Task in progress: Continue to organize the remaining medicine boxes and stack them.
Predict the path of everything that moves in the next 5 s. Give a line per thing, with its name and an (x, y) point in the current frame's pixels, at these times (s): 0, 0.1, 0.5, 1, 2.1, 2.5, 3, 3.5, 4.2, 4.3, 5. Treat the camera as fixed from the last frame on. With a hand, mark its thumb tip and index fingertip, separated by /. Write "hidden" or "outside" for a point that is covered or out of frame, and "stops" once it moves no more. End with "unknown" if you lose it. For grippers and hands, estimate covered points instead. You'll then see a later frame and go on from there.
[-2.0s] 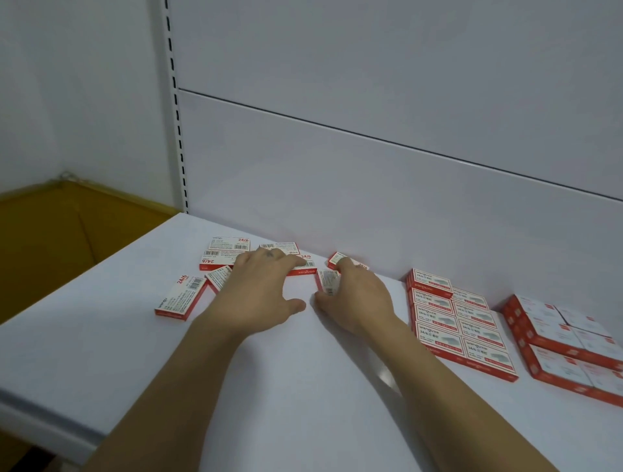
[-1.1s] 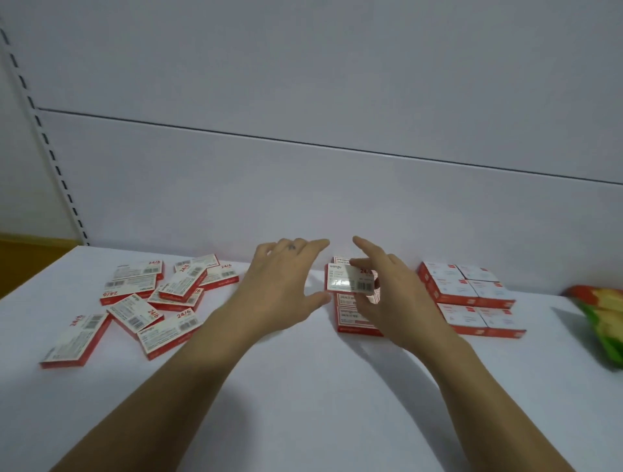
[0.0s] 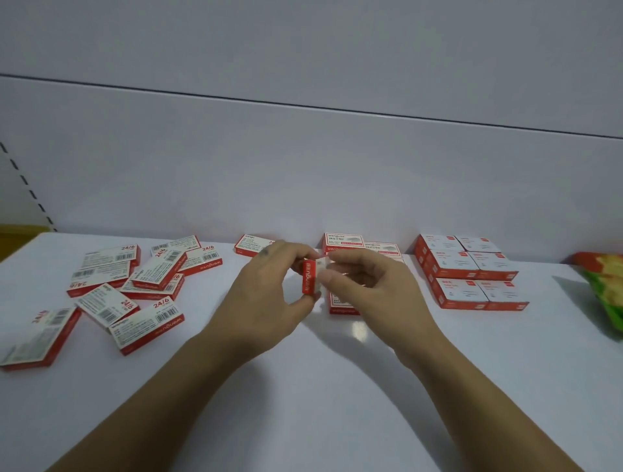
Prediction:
small red and white box: (313, 276) (322, 273) (313, 273) (333, 269) (321, 261) (378, 237) (381, 243) stops
left hand: (320, 290)/(319, 259) (321, 296)/(322, 264) (327, 294)/(312, 245) (317, 275)/(310, 239) (310, 274)/(310, 232) (316, 274)/(304, 236) (329, 279)/(320, 252) (349, 283)/(340, 260) (318, 287)/(310, 257) (317, 286)/(310, 256) (250, 266)/(239, 229)
right hand: (320, 273)/(325, 256) (308, 283)/(311, 265) (330, 273)/(327, 261) (326, 296)/(321, 256) (328, 278)/(330, 239) (387, 245)/(383, 218) (395, 250)/(386, 234) (376, 248)/(386, 230) (390, 257)/(381, 241) (384, 258)/(378, 242) (268, 259)/(274, 239)

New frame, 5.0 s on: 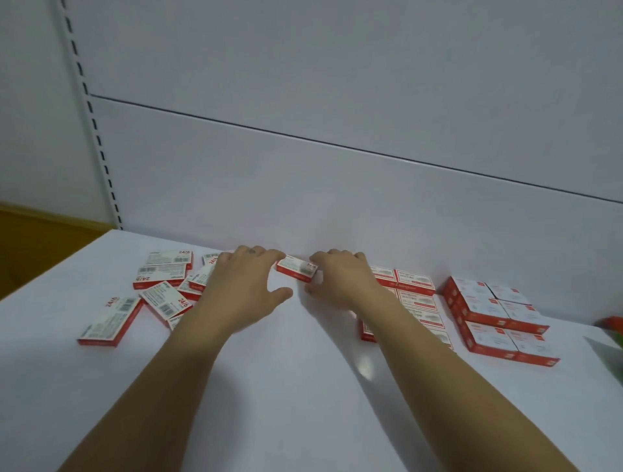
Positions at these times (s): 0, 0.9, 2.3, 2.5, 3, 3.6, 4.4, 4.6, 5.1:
small red and white box: (297, 268) (337, 271) (366, 296) (361, 305) (375, 308) (370, 286) (375, 278) (391, 275) (381, 285)
left hand: (293, 283)/(287, 249) (319, 286)/(311, 237) (370, 325)/(357, 293) (359, 327)/(350, 295) (356, 310)/(366, 268) (356, 307)/(356, 272) (350, 309)/(347, 255) (349, 312)/(346, 266) (345, 310)/(346, 276)
right hand: (307, 279)/(313, 261) (341, 282)/(338, 252) (377, 296)/(353, 278) (363, 296)/(357, 290) (367, 317)/(361, 277) (378, 291)/(388, 265) (377, 295)/(373, 271) (391, 286)/(387, 266) (383, 292)/(380, 279)

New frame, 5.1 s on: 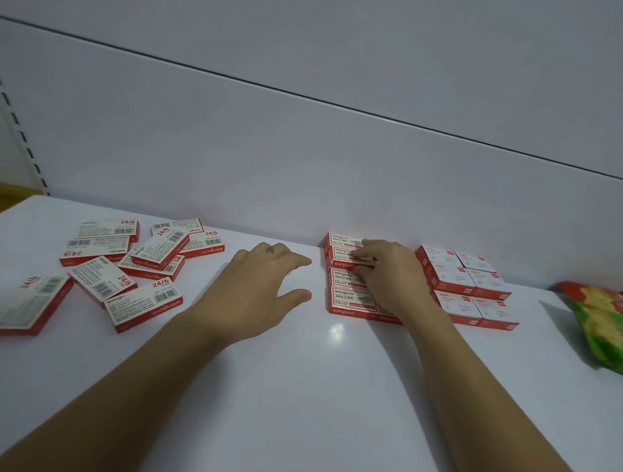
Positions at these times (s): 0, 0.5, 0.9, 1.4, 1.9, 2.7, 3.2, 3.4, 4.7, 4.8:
small red and white box: (144, 304) (144, 304) (144, 304) (144, 304) (138, 308) (335, 267) (320, 265) (319, 267) (342, 270) (345, 261)
left hand: (313, 284)/(315, 248) (301, 278)/(298, 244) (291, 263)/(288, 231) (167, 295)/(154, 239) (137, 322)/(124, 262) (325, 280)/(324, 241) (308, 287)/(307, 254) (320, 288)/(319, 257) (323, 270)/(324, 249) (343, 286)/(341, 245)
right hand: (354, 264)/(352, 250) (357, 261)/(351, 257) (321, 262)/(330, 228) (183, 310)/(189, 253) (158, 315)/(159, 301) (344, 282)/(336, 247) (324, 280)/(327, 243) (313, 272)/(323, 245) (327, 281)/(329, 240) (332, 271)/(337, 242)

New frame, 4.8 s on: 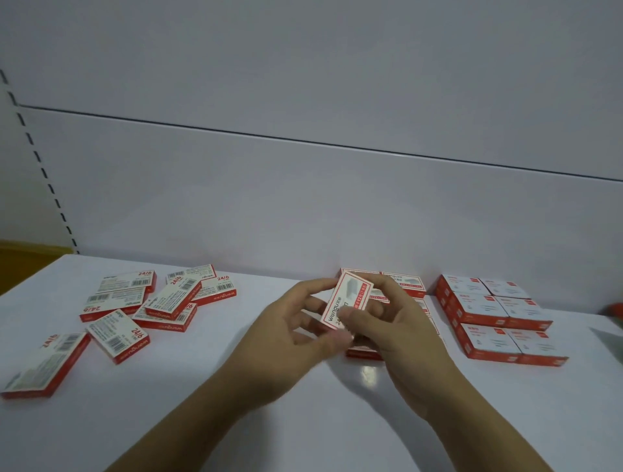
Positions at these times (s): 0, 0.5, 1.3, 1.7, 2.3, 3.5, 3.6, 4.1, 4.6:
small red and white box: (348, 302) (342, 297) (414, 285) (410, 293) (404, 297) (411, 299) stops
small red and white box: (118, 336) (118, 336) (118, 336) (118, 336) (118, 336) (126, 344) (131, 345) (245, 300) (313, 296)
left hand: (352, 327)/(347, 283) (322, 308)/(325, 270) (343, 339)/(337, 282) (352, 347)/(345, 301) (340, 344)/(335, 303) (124, 347)/(164, 314) (132, 343)/(167, 308) (254, 298)/(260, 280) (311, 276)/(326, 253)
right hand: (340, 310)/(343, 280) (353, 297)/(352, 277) (418, 301)/(415, 265) (425, 305)/(413, 274) (400, 304)/(402, 289) (253, 341)/(253, 289) (255, 341)/(255, 289) (272, 327)/(274, 275) (305, 334)/(310, 296)

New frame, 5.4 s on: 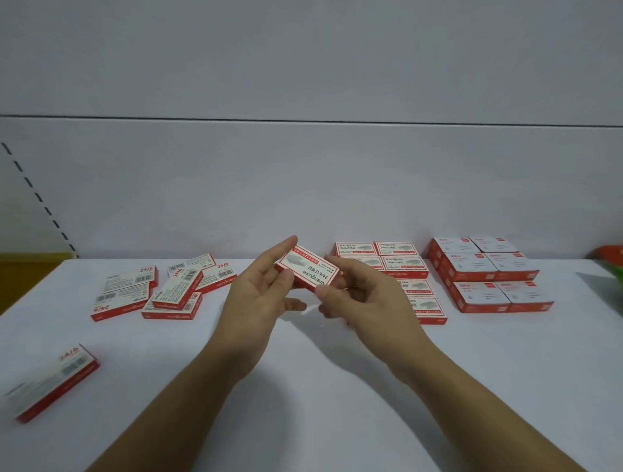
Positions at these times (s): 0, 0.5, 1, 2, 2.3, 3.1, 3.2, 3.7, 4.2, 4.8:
small red and white box: (308, 268) (331, 288) (330, 272) (365, 283) (366, 283) (373, 290) stops
small red and white box: (177, 288) (177, 288) (177, 288) (177, 288) (177, 288) (186, 281) (187, 280) (192, 275) (297, 289) (325, 298)
left hand: (293, 270)/(298, 236) (341, 319)/(331, 258) (308, 281)/(304, 245) (320, 302)/(309, 265) (320, 304)/(310, 271) (246, 280)/(229, 256) (215, 278)/(191, 258) (199, 279)/(172, 270) (303, 306)/(297, 268) (326, 315)/(322, 271)
right hand: (319, 289)/(319, 258) (326, 290)/(322, 250) (341, 278)/(336, 250) (368, 290)/(359, 273) (372, 289)/(360, 274) (276, 321)/(274, 277) (262, 320)/(260, 276) (271, 321)/(274, 270) (312, 317)/(307, 244) (335, 310)/(325, 273)

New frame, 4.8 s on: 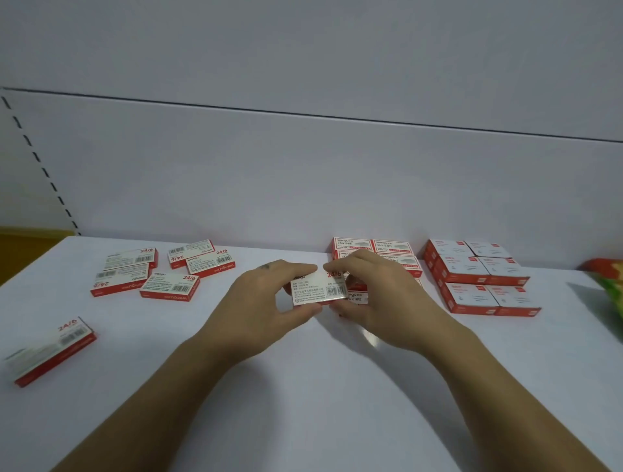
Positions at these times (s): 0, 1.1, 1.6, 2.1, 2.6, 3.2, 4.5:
small red and white box: (319, 288) (324, 292) (329, 273) (332, 279) (372, 266) (409, 276) (419, 276)
left hand: (319, 305)/(318, 262) (305, 273)/(319, 287) (304, 276)/(308, 255) (315, 295)/(311, 263) (317, 308)/(309, 260) (346, 316)/(337, 268) (292, 289)/(282, 246)
right hand: (328, 300)/(321, 264) (333, 300)/(325, 260) (349, 266)/(340, 260) (342, 300)/(338, 257) (378, 279)/(378, 245) (424, 287)/(412, 257) (309, 278)/(307, 230)

